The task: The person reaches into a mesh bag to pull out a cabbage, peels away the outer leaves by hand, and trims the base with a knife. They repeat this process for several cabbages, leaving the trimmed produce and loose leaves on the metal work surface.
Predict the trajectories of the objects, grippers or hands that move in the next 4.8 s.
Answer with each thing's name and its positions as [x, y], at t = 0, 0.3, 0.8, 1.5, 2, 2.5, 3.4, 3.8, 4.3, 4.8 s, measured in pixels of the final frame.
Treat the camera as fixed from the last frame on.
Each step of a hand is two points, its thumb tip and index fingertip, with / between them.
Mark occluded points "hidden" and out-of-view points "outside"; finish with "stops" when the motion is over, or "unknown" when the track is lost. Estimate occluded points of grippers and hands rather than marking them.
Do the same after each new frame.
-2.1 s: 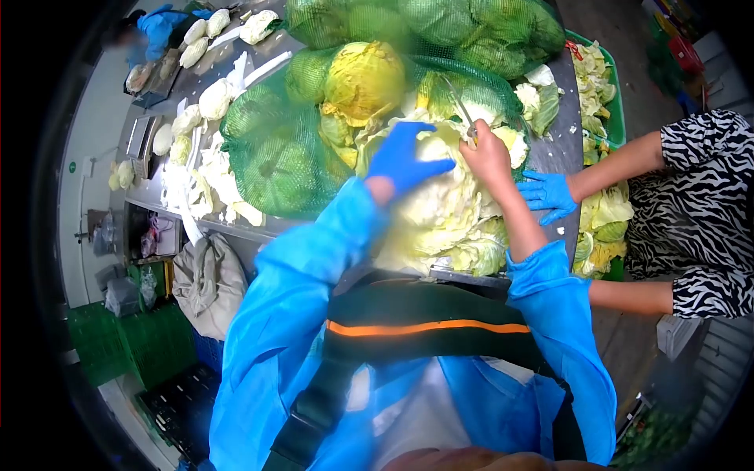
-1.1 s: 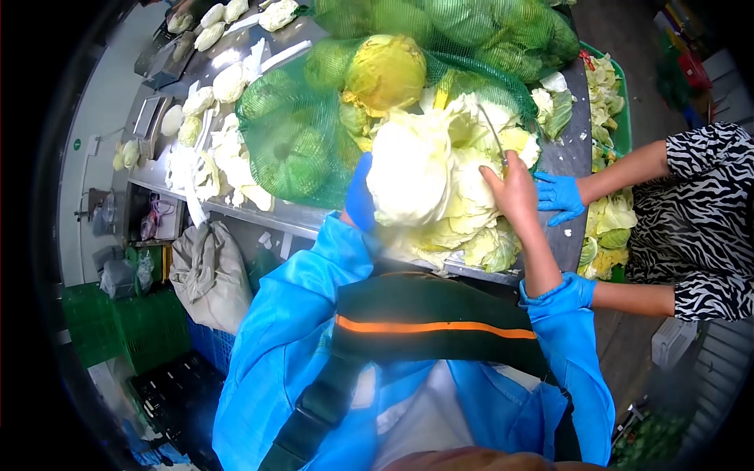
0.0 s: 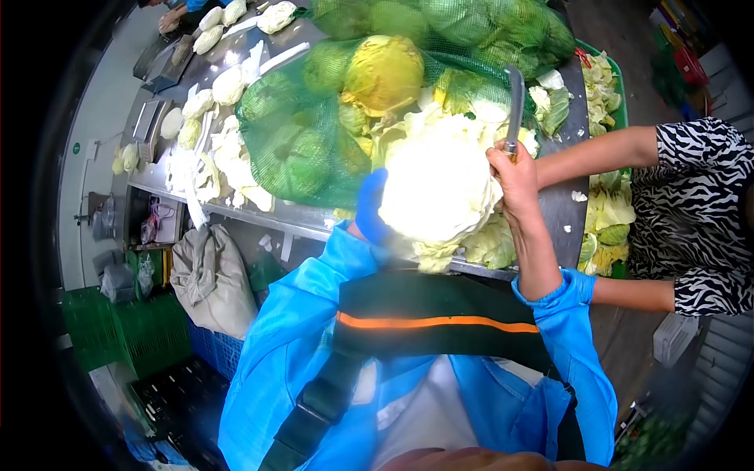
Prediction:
curved knife: [515, 115] [534, 132] [518, 117] [520, 95] [408, 76] [358, 91] [424, 90] [410, 34] [415, 103] [427, 135]
pale white cabbage: [436, 186] [428, 168] [455, 143] [463, 126] [323, 132] [176, 168] [166, 136] stops
cabbage with yellow outer leaves: [383, 74] [383, 74] [383, 74] [383, 74] [383, 74] [383, 74] [383, 74] [383, 72] [377, 118] [394, 124]
left hand: [383, 173]/[429, 156] [387, 163]/[427, 143] [388, 138]/[431, 120] [407, 134]/[430, 124] [281, 134]/[310, 116] [174, 135]/[183, 130] [354, 89]/[370, 94] [342, 69]/[352, 83] [356, 82]/[371, 87] [385, 87]/[390, 87]
right hand: [487, 151]/[491, 149] [504, 168]/[507, 162] [493, 152]/[503, 133] [521, 140]/[508, 121] [407, 106]/[401, 101] [347, 120]/[352, 117] [405, 106]/[409, 110] [398, 50]/[422, 44] [399, 121]/[415, 115] [427, 154]/[433, 150]

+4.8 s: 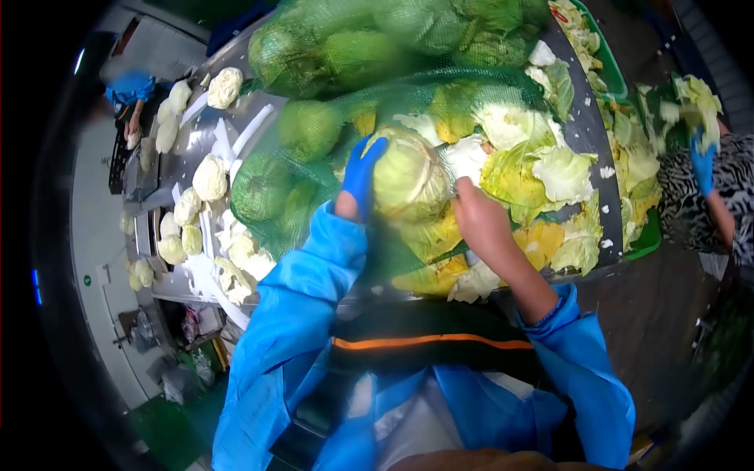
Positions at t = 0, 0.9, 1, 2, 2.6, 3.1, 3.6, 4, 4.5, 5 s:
curved knife: [449, 179] [438, 141] [439, 142] [447, 149] [489, 136] [505, 174] [514, 181] [515, 176] [497, 174] [463, 180]
cabbage with yellow outer leaves: [406, 174] [406, 157] [414, 153] [404, 162] [424, 190] [456, 208] [463, 216] [467, 198] [453, 198] [424, 247]
left hand: [382, 140]/[385, 133] [419, 127]/[394, 103] [426, 114]/[403, 97] [405, 134]/[394, 101] [385, 182]/[392, 161] [456, 195]/[435, 160] [463, 219]/[438, 171] [405, 211]/[404, 193] [462, 174]/[441, 133] [410, 244]/[384, 192]
right hand: [457, 201]/[461, 194] [454, 171]/[452, 160] [457, 163]/[456, 150] [458, 174]/[458, 166] [493, 166]/[500, 146] [493, 202]/[506, 187] [503, 215]/[515, 201] [503, 197]/[511, 186] [489, 212]/[502, 193] [464, 216]/[472, 198]

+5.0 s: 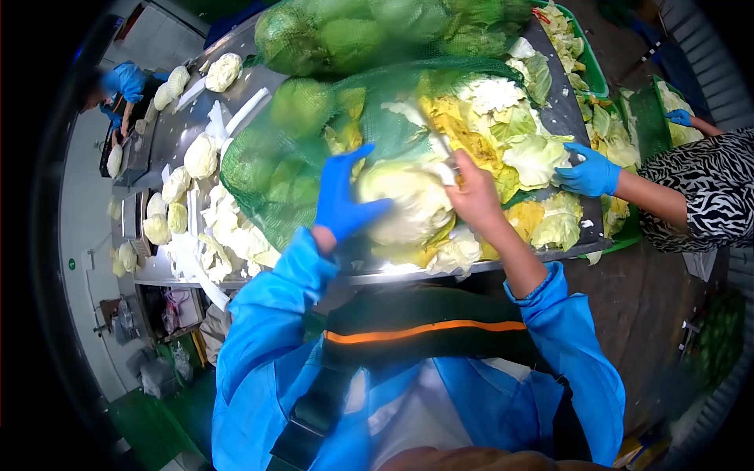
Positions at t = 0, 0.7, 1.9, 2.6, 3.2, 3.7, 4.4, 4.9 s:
curved knife: [442, 144] [443, 175] [440, 180] [417, 110] [423, 142] [467, 132] [452, 129] [490, 164]
cabbage with yellow outer leaves: [404, 205] [386, 184] [396, 183] [401, 187] [395, 186] [389, 174] [417, 203] [433, 183]
left hand: [390, 200]/[368, 148] [359, 184]/[359, 171] [390, 185]/[363, 167] [395, 202]/[361, 170] [380, 195]/[361, 171] [343, 192]/[373, 171] [380, 183]/[396, 171] [402, 173]/[396, 166]
right hand: [442, 178]/[451, 161] [446, 190]/[453, 182] [443, 197]/[451, 198] [427, 139]/[434, 127] [425, 175]/[447, 149] [466, 173]/[481, 148] [456, 150]/[455, 153] [491, 194]/[497, 196]

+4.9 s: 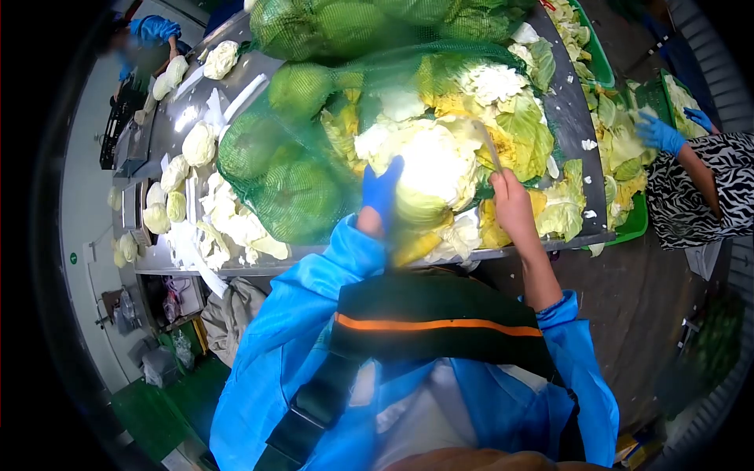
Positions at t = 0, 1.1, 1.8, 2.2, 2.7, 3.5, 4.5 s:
curved knife: [490, 150] [498, 141] [484, 200] [476, 173] [477, 170] [462, 123] [477, 115]
cabbage with yellow outer leaves: [431, 168] [464, 161] [442, 169] [447, 164] [450, 165] [443, 164] [448, 187]
left hand: [399, 157]/[393, 150] [404, 173]/[390, 140] [427, 157]/[405, 142] [429, 146]/[404, 129] [460, 164]/[420, 122] [454, 160]/[415, 119] [467, 171]/[443, 113]
right hand: [491, 180]/[498, 182] [498, 159]/[495, 163] [490, 206]/[495, 197] [487, 195]/[497, 195] [486, 193]/[497, 195] [464, 140]/[476, 130] [482, 148]/[491, 139]

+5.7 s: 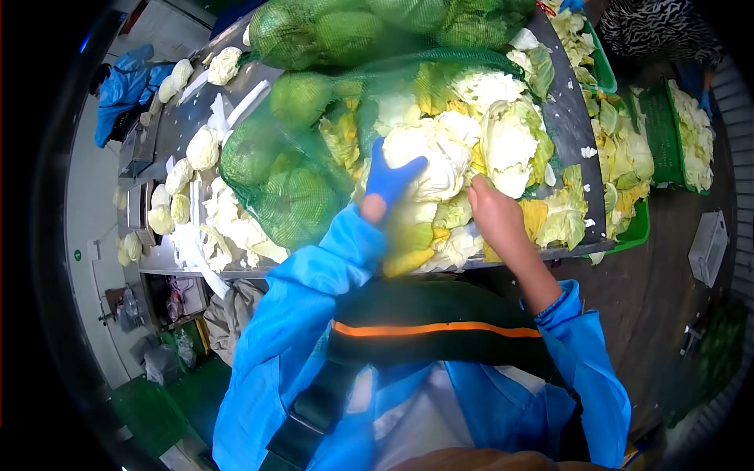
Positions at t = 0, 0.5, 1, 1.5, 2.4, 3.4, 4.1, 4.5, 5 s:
curved knife: [469, 174] [473, 143] [462, 115] [481, 116] [459, 120] [421, 151] [491, 193] [462, 126] [481, 131]
cabbage with yellow outer leaves: [424, 164] [427, 166] [422, 170] [423, 188] [425, 196] [437, 220] [436, 150] [419, 166] [396, 140]
left hand: [424, 160]/[385, 137] [430, 172]/[392, 139] [418, 180]/[385, 141] [393, 177]/[402, 150] [403, 182]/[415, 148] [432, 228]/[438, 156] [361, 146]/[404, 131] [375, 151]/[400, 141] [336, 143]/[381, 121]
right hand: [469, 194]/[478, 188] [474, 170]/[486, 168] [464, 141]/[474, 137] [485, 145]/[498, 143] [460, 155]/[467, 117] [449, 196]/[450, 175] [495, 150]/[479, 139] [463, 156]/[460, 147] [466, 175]/[489, 139]

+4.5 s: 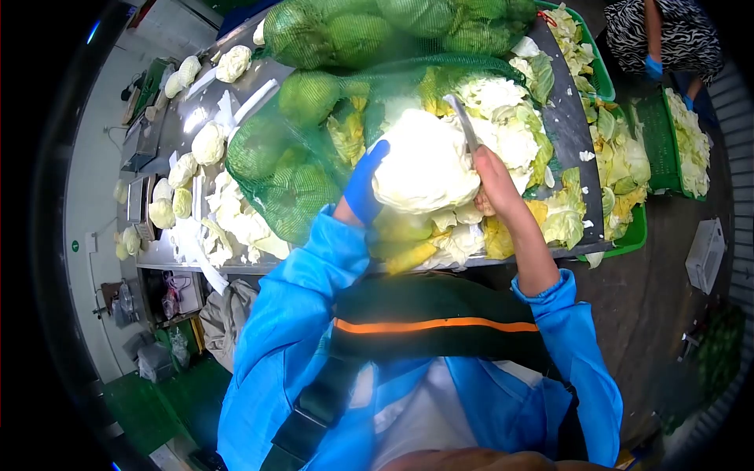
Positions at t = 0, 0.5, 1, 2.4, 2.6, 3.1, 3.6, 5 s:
curved knife: [467, 126] [486, 129] [478, 120] [472, 203] [476, 195] [491, 171] [462, 141] [467, 139]
cabbage with yellow outer leaves: [425, 162] [405, 134] [420, 164] [436, 189] [441, 187] [444, 184] [443, 182] [425, 178]
left hand: [384, 146]/[407, 138] [348, 135]/[390, 117] [371, 148]/[399, 134] [422, 182]/[412, 169] [431, 181]/[412, 166] [437, 180]/[418, 161] [440, 184]/[411, 161] [382, 164]/[423, 153]
right hand: [468, 153]/[464, 147] [471, 170]/[493, 137] [476, 156]/[471, 144] [484, 234]/[493, 234] [486, 223]/[495, 225] [493, 203]/[503, 204] [475, 166]/[483, 160] [460, 169]/[460, 163]

